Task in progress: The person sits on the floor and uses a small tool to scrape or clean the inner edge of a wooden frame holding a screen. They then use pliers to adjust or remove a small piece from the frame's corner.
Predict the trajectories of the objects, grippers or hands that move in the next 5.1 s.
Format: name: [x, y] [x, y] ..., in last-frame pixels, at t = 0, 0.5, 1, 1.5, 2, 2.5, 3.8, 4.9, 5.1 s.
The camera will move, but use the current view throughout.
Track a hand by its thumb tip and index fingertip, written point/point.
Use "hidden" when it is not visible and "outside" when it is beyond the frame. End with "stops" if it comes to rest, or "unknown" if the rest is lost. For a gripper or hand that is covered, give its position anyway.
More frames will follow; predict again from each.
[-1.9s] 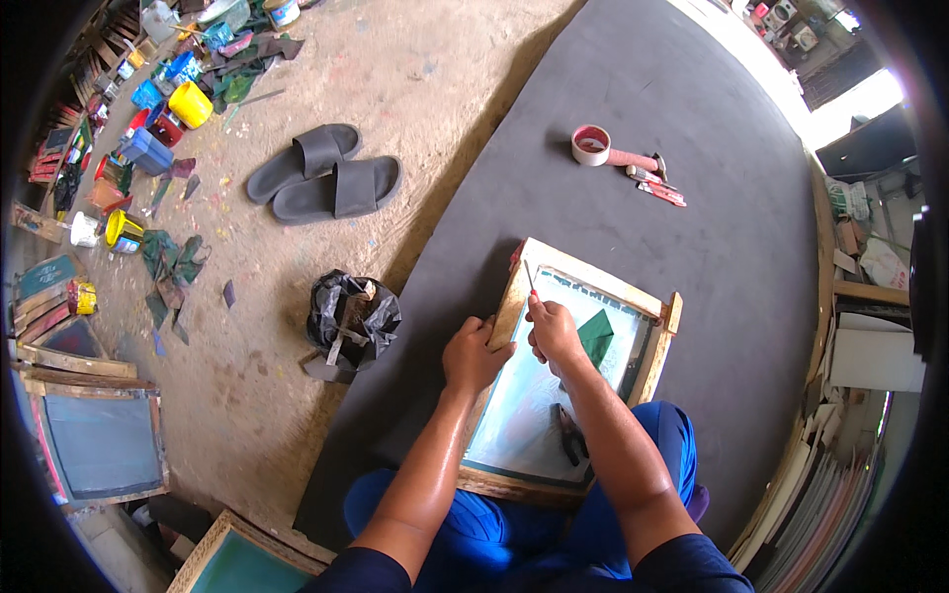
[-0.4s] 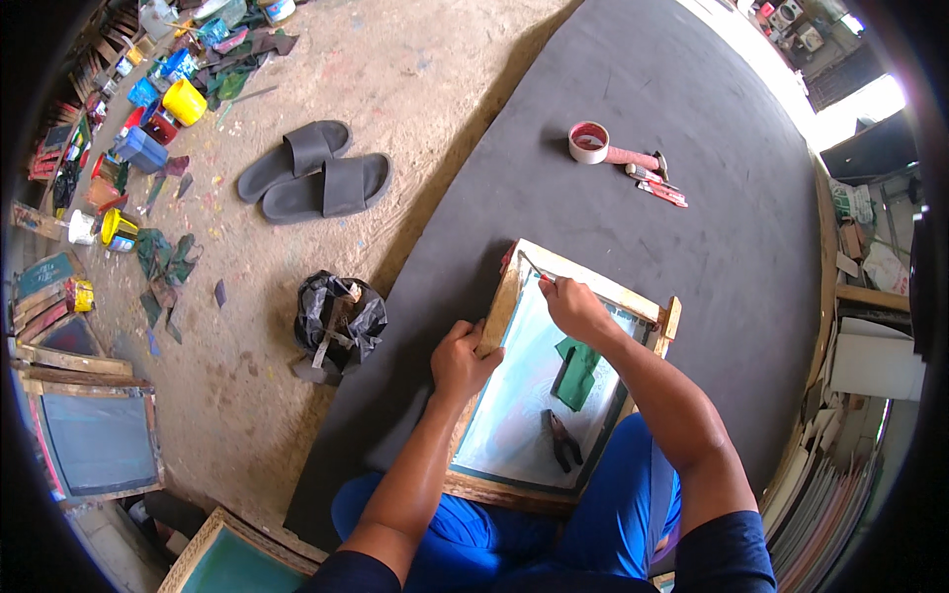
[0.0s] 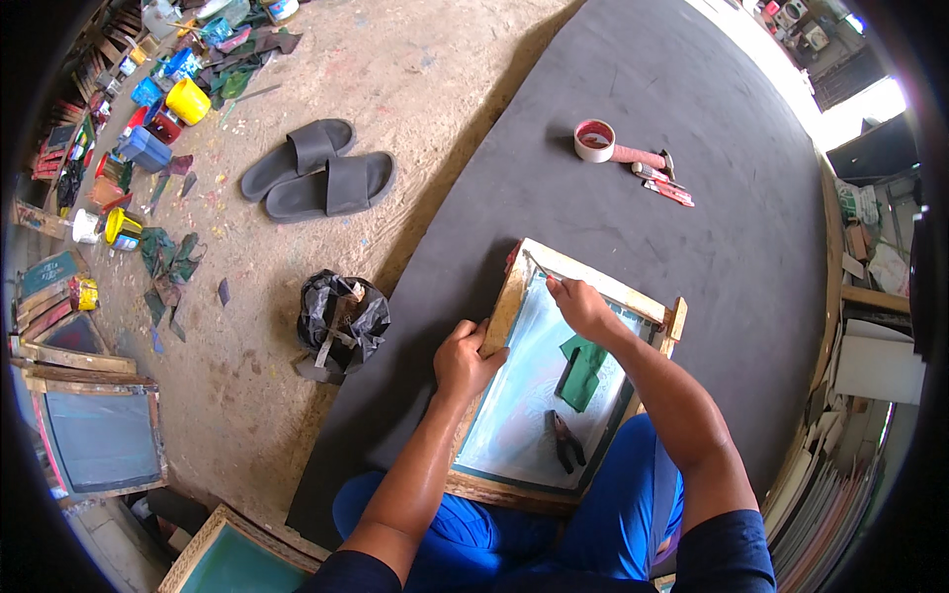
wooden screen frame with pale blue mesh: [556, 377] [553, 376] [555, 376] [555, 375] [556, 375] [554, 376] [552, 380] [564, 376] [576, 380]
red-handled screwdriver: [552, 277] [551, 276] [552, 275] [556, 277] [557, 271] [553, 276] [535, 297] [528, 272] [546, 272]
right hand: [550, 281]/[562, 299] [550, 284]/[572, 301] [549, 279]/[567, 288] [557, 281]/[574, 295] [555, 277]/[576, 291] [551, 283]/[568, 291] [533, 296]/[525, 323] [514, 286]/[507, 294] [527, 298]/[530, 303]

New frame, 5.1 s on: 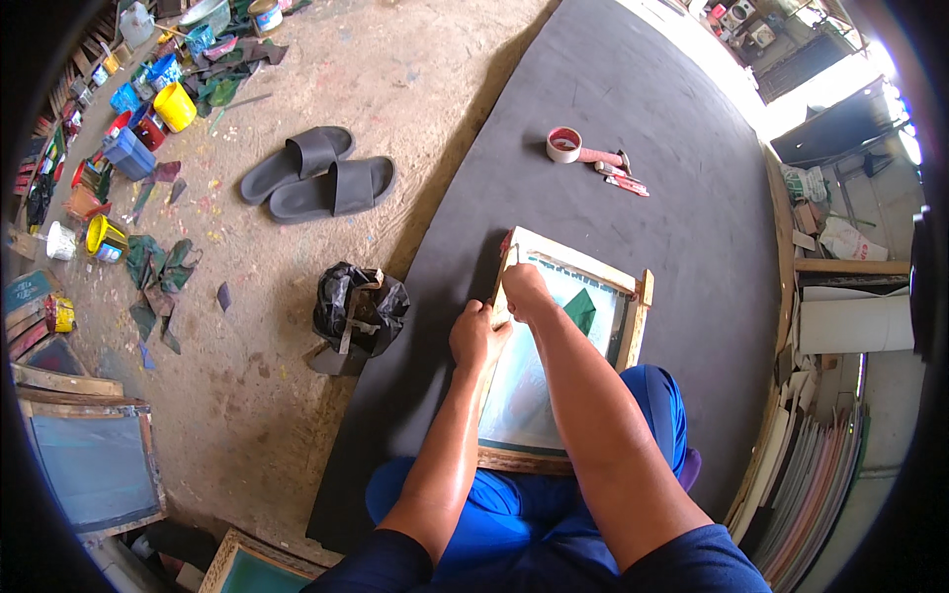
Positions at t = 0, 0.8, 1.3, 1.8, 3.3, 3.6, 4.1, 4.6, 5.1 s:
wooden screen frame with pale blue mesh: [560, 348] [550, 350] [548, 350] stops
red-handled screwdriver: [517, 261] [516, 264] [540, 264] [534, 263] [528, 270] [526, 263] stops
right hand: [503, 286]/[506, 290] [510, 266]/[511, 288] [544, 265]/[547, 274] [533, 270]/[542, 275] [532, 261]/[525, 287] [528, 262]/[533, 277] [532, 268]/[538, 277] [537, 264]/[544, 272] [526, 262]/[531, 271]

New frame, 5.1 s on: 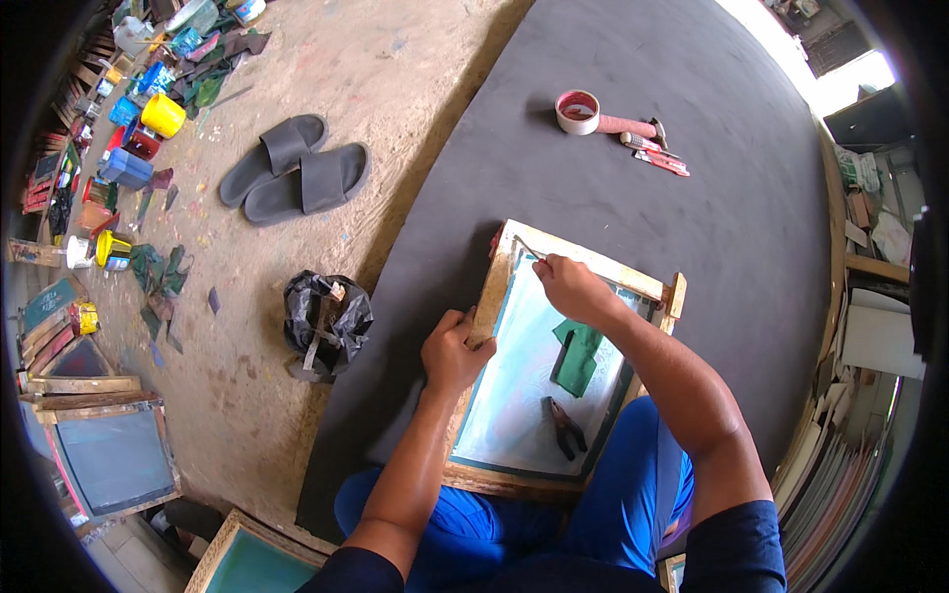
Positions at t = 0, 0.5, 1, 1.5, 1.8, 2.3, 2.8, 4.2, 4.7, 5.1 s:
wooden screen frame with pale blue mesh: [552, 360] [550, 360] [551, 362] [552, 362] [552, 362] [550, 360] [539, 361] [540, 342] stops
red-handled screwdriver: [541, 259] [541, 258] [537, 261] [545, 258] [541, 259] [558, 253] [558, 235] [557, 228] stops
right hand: [537, 262]/[546, 270] [542, 267]/[560, 280] [543, 254]/[543, 278] [545, 266]/[550, 272] [549, 257]/[539, 276] [562, 256]/[563, 249] [561, 238]/[565, 234] [562, 229]/[567, 219] stops

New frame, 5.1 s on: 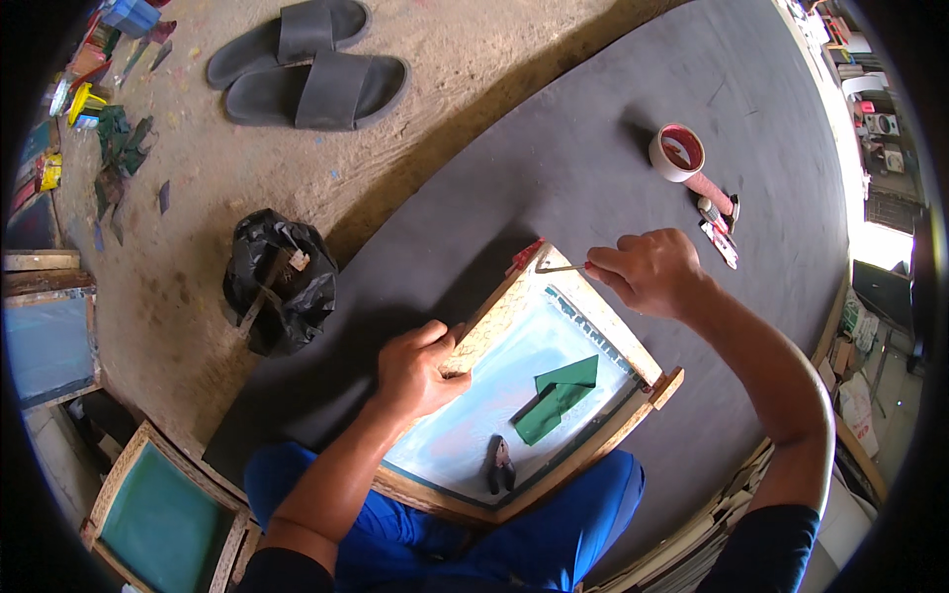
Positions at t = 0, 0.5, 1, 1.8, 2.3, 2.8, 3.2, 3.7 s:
wooden screen frame with pale blue mesh: [516, 388] [509, 392] [514, 393] [511, 384] [550, 367] [575, 372] [577, 381] [576, 389]
red-handled screwdriver: [587, 267] [551, 318] [576, 352] [589, 393] [646, 315] [651, 331] [489, 400] [471, 392]
left hand: [463, 368]/[461, 330] [467, 365]/[464, 318] [469, 338]/[452, 311] [433, 352]/[417, 329] [483, 424]/[466, 411] [465, 396]/[451, 375] [431, 320]/[434, 293] [434, 326]/[442, 302]
right hand: [596, 271]/[605, 263] [544, 332]/[546, 332] [555, 362]/[573, 359] [585, 404]/[588, 397] [648, 321]/[651, 315] [648, 335]/[651, 334] [488, 425]/[499, 402] [470, 411]/[480, 386]

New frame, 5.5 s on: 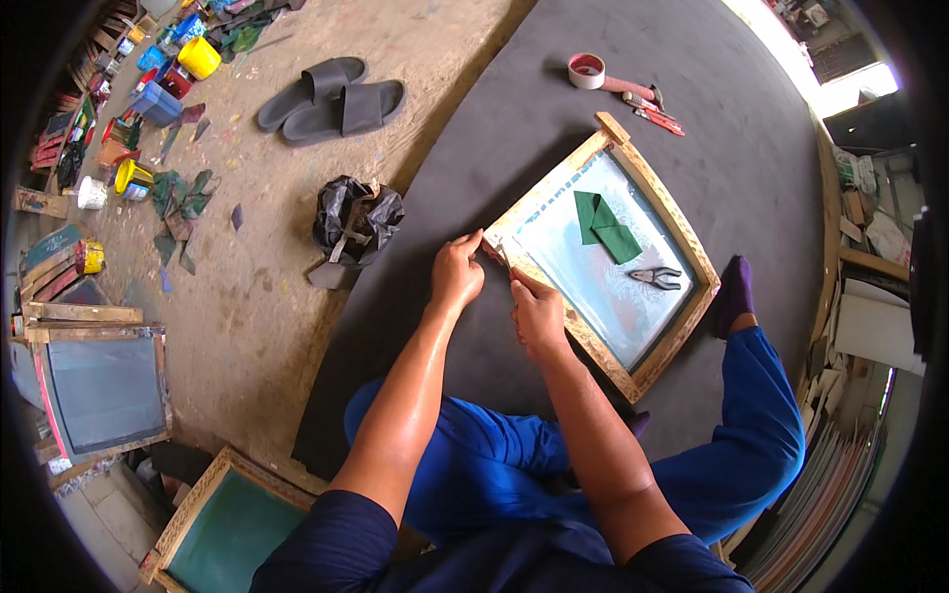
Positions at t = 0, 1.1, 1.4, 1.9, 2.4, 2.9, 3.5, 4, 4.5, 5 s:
wooden screen frame with pale blue mesh: [602, 258] [600, 257] [602, 258] [600, 254] [585, 258] [582, 266] [582, 268] [567, 264] [562, 258] [563, 246]
red-handled screwdriver: [513, 274] [509, 269] [525, 282] [647, 273] [632, 235] [627, 223] stops
green cloth scrap: [603, 227] [603, 227] [603, 227] [603, 227] [603, 227] [586, 269] [635, 278] [659, 257] [644, 236] [655, 269]
left hand: [467, 261]/[480, 230] [468, 259]/[480, 230] [468, 252]/[476, 225] [518, 307]/[534, 269] [507, 314]/[521, 289] [522, 345]/[520, 320] [534, 352]/[534, 312] [508, 346]/[513, 317] [502, 337]/[506, 309] [507, 324]/[509, 298]
right hand: [515, 286]/[512, 274] [522, 277]/[520, 258] [528, 282]/[517, 273] [598, 264]/[603, 259] [582, 243]/[586, 235] [580, 243]/[578, 245] [626, 231]/[617, 240] [634, 249]/[643, 225] [618, 257]/[612, 245] [612, 276]/[613, 262]

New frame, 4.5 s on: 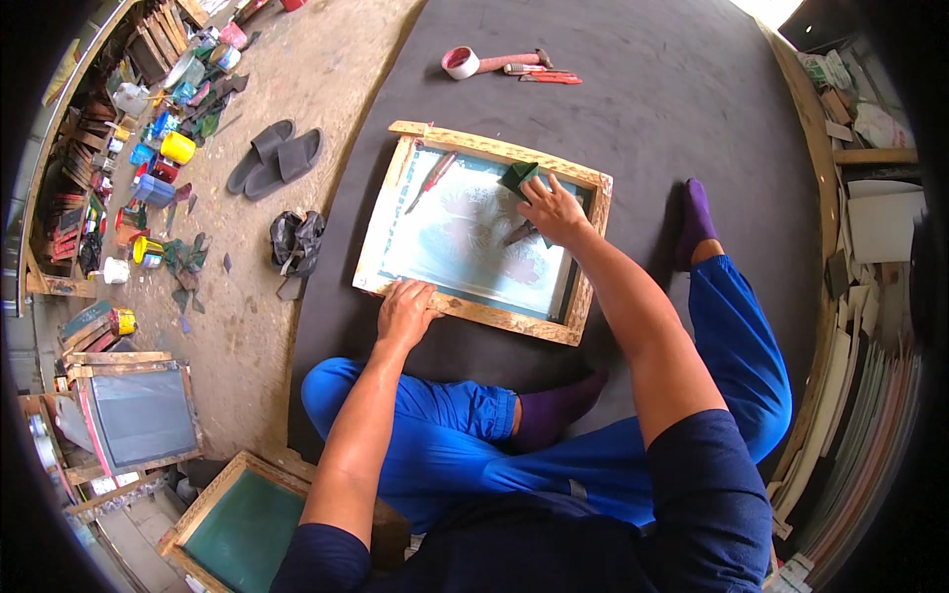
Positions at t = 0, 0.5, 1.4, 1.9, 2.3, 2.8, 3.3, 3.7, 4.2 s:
wooden screen frame with pale blue mesh: [483, 233] [481, 221] [484, 211] [484, 211] [484, 211] [478, 194] stops
green cloth scrap: [522, 184] [525, 209] [532, 228] [565, 227] [508, 208] stops
black-handled pliers: [525, 231] [525, 231] [546, 187] [608, 225] [627, 261] [596, 310] [576, 326] [577, 321] [581, 320]
left hand: [438, 314]/[433, 288] [441, 301]/[435, 277] [496, 246]/[487, 252] [490, 229]/[480, 243] [494, 265]/[477, 234] [503, 284]/[503, 262] stops
right hand: [539, 216]/[532, 208] [529, 235]/[529, 222] [530, 181]/[518, 182] [602, 210]/[596, 215] [609, 260]/[612, 250] [587, 304]/[578, 301] [568, 321]/[563, 323] [570, 318]/[566, 318] [570, 314]/[569, 317]

